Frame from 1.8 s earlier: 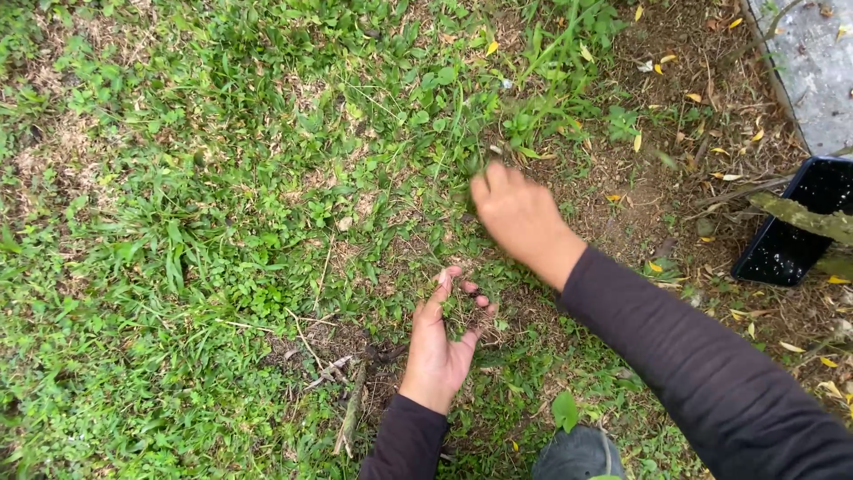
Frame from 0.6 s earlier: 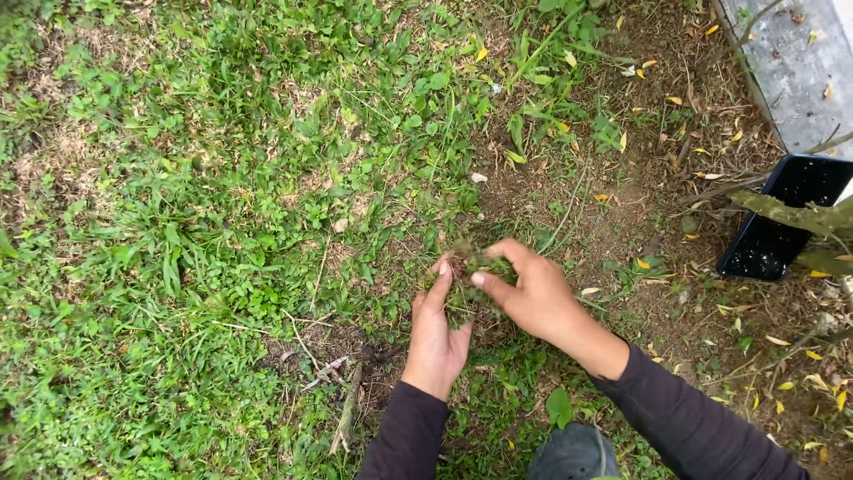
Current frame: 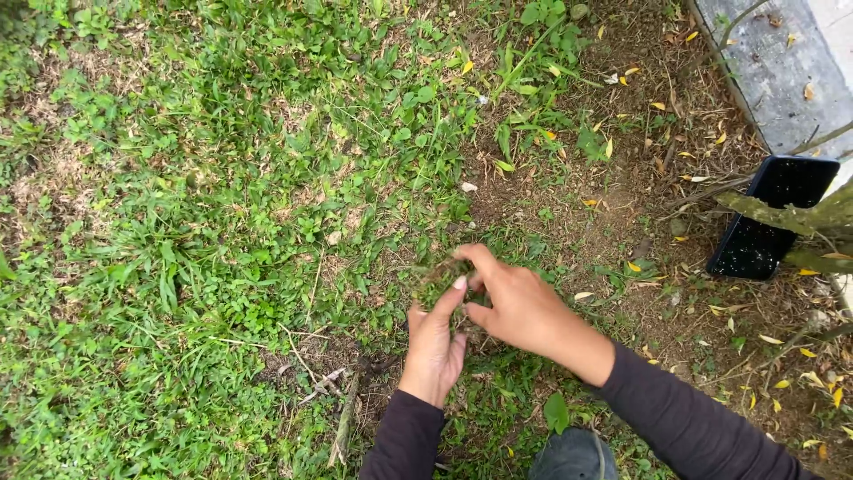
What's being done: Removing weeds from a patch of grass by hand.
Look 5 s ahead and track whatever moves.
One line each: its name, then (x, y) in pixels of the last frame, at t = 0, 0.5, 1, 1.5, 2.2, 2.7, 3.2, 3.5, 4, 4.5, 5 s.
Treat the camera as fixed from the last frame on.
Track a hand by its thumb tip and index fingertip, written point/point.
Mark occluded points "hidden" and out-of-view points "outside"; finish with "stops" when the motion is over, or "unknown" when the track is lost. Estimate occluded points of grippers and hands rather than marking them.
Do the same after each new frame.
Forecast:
bunch of green weeds and grass: (441, 281) (451, 316) (452, 312) (455, 309) (461, 306) (459, 308) (463, 311) (462, 312) (467, 312) (464, 311) (457, 311)
left hand: (468, 276)/(430, 283) (450, 301)/(413, 309) (451, 294)/(415, 305) (454, 295)/(416, 301) (463, 291)/(429, 295) (462, 291)/(432, 292) (466, 296)/(425, 299) (467, 297)/(428, 299) (471, 296)/(430, 301) (468, 298)/(427, 304) (457, 295)/(432, 302)
right hand: (477, 302)/(457, 250) (556, 137)/(528, 95) (541, 164)/(525, 161) (534, 154)/(535, 116) (549, 193)/(537, 189) (547, 184)/(539, 177) (547, 221)/(557, 196) (548, 215)/(541, 205) (515, 198)/(511, 176) (552, 167)/(558, 140) (551, 153)/(555, 122)

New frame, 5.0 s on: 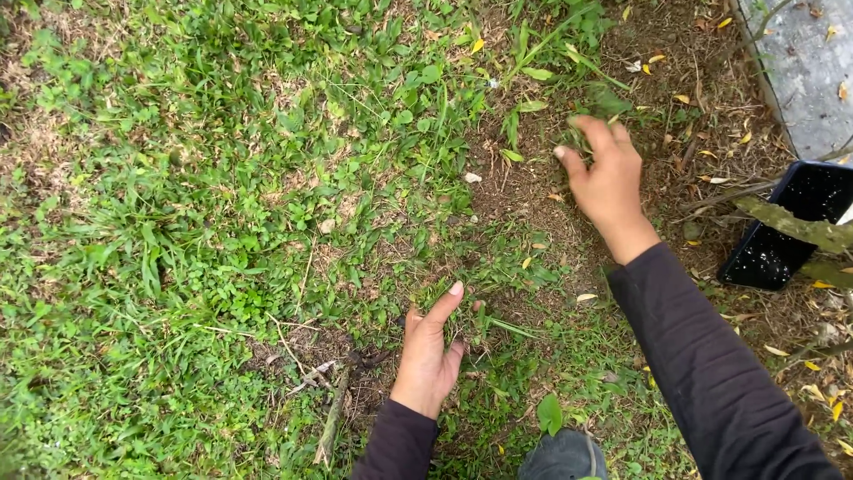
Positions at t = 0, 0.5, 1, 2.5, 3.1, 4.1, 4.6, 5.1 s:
bunch of green weeds and grass: (460, 312) (459, 310) (463, 312) (454, 319) (451, 328) (437, 336) (440, 331) (425, 329)
left hand: (462, 299)/(433, 300) (465, 297)/(431, 302) (468, 297)/(428, 304) (457, 298)/(417, 313) (445, 307)/(399, 317) (426, 318)/(391, 326) (434, 313)/(402, 321) (420, 299)/(385, 315)
right hand: (566, 151)/(573, 118) (586, 143)/(604, 130) (619, 124)/(626, 104) (464, 333)/(445, 294) (472, 261)/(460, 232) (443, 191)/(435, 193) (459, 191)/(447, 184) (474, 196)/(466, 197)

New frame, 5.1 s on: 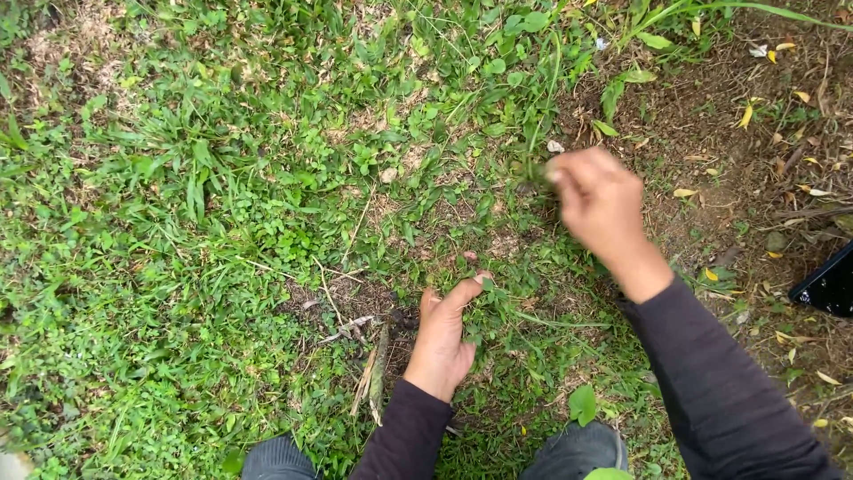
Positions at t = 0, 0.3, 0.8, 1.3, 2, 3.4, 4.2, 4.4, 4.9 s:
bunch of green weeds and grass: (485, 304) (489, 306) (484, 306) (483, 312) (484, 311) (479, 322) (492, 313) stops
left hand: (497, 274)/(435, 279) (497, 284)/(442, 281) (491, 284)/(438, 288) (489, 295)/(437, 292) (482, 298)/(437, 294) (477, 305)/(429, 304) (489, 292)/(436, 283) (484, 295)/(435, 284) (486, 298)/(432, 290)
right hand: (559, 170)/(550, 170) (511, 171)/(517, 150) (500, 178)/(498, 169) (477, 186)/(464, 183) (490, 193)/(477, 194) (511, 233)/(485, 232) (510, 309)/(475, 282) (555, 286)/(528, 260) (569, 289)/(562, 285)

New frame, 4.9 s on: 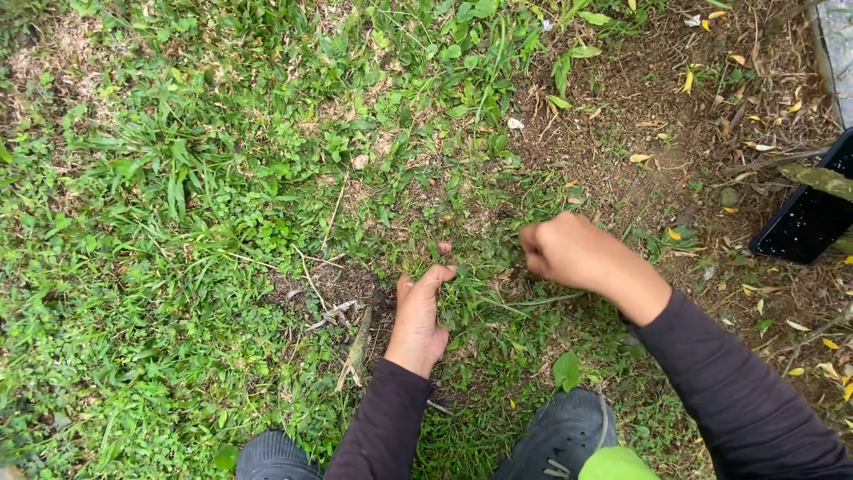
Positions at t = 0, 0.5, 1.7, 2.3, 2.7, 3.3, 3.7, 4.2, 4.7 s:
left hand: (457, 273)/(410, 276) (452, 278)/(404, 281) (479, 275)/(429, 269) (465, 274)/(417, 273) (464, 279)/(419, 274) (472, 284)/(428, 274) (463, 288)/(421, 276) (458, 281)/(411, 272) (467, 281)/(448, 270)
right hand: (535, 258)/(529, 256) (523, 269)/(517, 265) (492, 270)/(479, 256) (540, 276)/(542, 277) (511, 302)/(512, 304) (556, 288)/(551, 293) (553, 289)/(552, 291) (529, 306)/(533, 306) (490, 286)/(481, 285)

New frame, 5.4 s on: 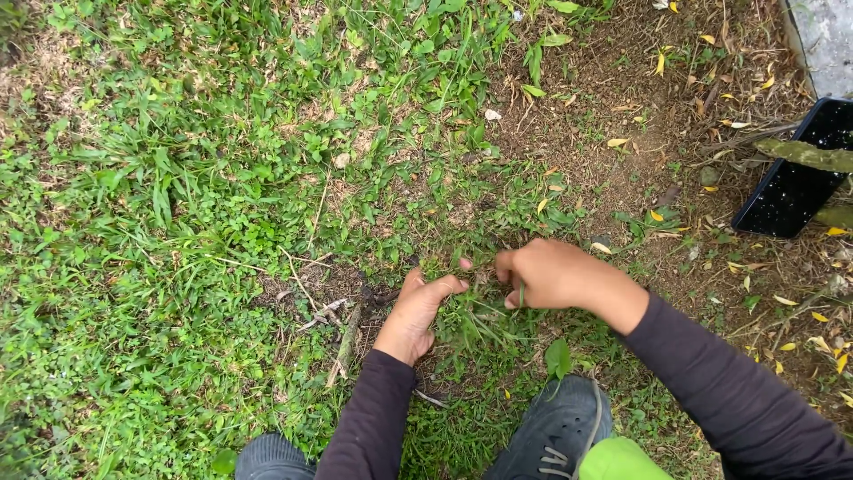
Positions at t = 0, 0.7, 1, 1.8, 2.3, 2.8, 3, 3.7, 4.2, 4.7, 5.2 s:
bunch of green weeds and grass: (462, 309) (461, 306) (460, 306) (472, 300) (462, 305) (467, 299) (466, 300) (474, 296) (467, 299) (473, 300) (490, 302)
left hand: (461, 295)/(438, 277) (463, 285)/(417, 272) (460, 289)/(418, 272) (465, 284)/(436, 270) (464, 279)/(424, 272) (464, 279)/(431, 267) (445, 287)/(429, 271) (467, 277)/(434, 269) (454, 291)/(425, 279) (469, 287)/(423, 276) (492, 284)/(443, 274)
right hand: (509, 303)/(508, 287) (510, 288)/(518, 294) (505, 294)/(507, 298) (485, 276)/(493, 259) (548, 163)/(545, 161) (550, 177)/(543, 167) (564, 183)/(554, 178) (514, 240)/(496, 240) (514, 244)/(514, 233) (561, 252)/(566, 257) (568, 258)/(581, 270)

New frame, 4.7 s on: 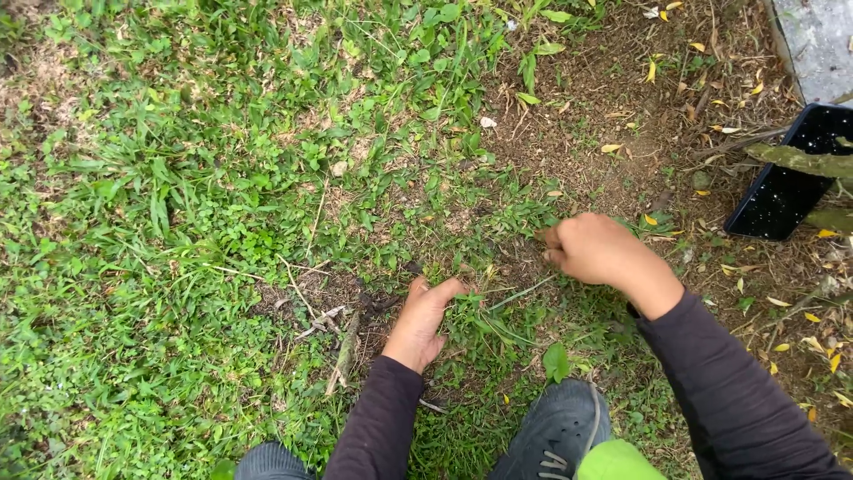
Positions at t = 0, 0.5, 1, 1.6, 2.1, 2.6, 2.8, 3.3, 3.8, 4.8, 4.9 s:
bunch of green weeds and grass: (472, 307) (489, 308) (507, 296) (526, 296) (529, 308) (541, 307) (539, 308) (537, 305) (541, 311) (511, 298) (509, 297)
left hand: (467, 294)/(421, 284) (490, 290)/(442, 281) (506, 263)/(466, 269) (555, 266)/(491, 259) (545, 283)/(489, 277) (550, 289)/(495, 278) (550, 290)/(495, 280) (550, 288)/(493, 278) (565, 289)/(502, 279) (526, 275)/(478, 266) (520, 278)/(475, 265)
right hand: (557, 256)/(562, 261) (564, 262)/(578, 273) (507, 275)/(533, 272) (574, 293)/(591, 291) (593, 284)/(590, 291) (585, 304)/(590, 313) (614, 317)/(604, 314) (586, 290)/(600, 293) (615, 288)/(603, 285) (669, 236)/(684, 200) (665, 235)/(677, 204)

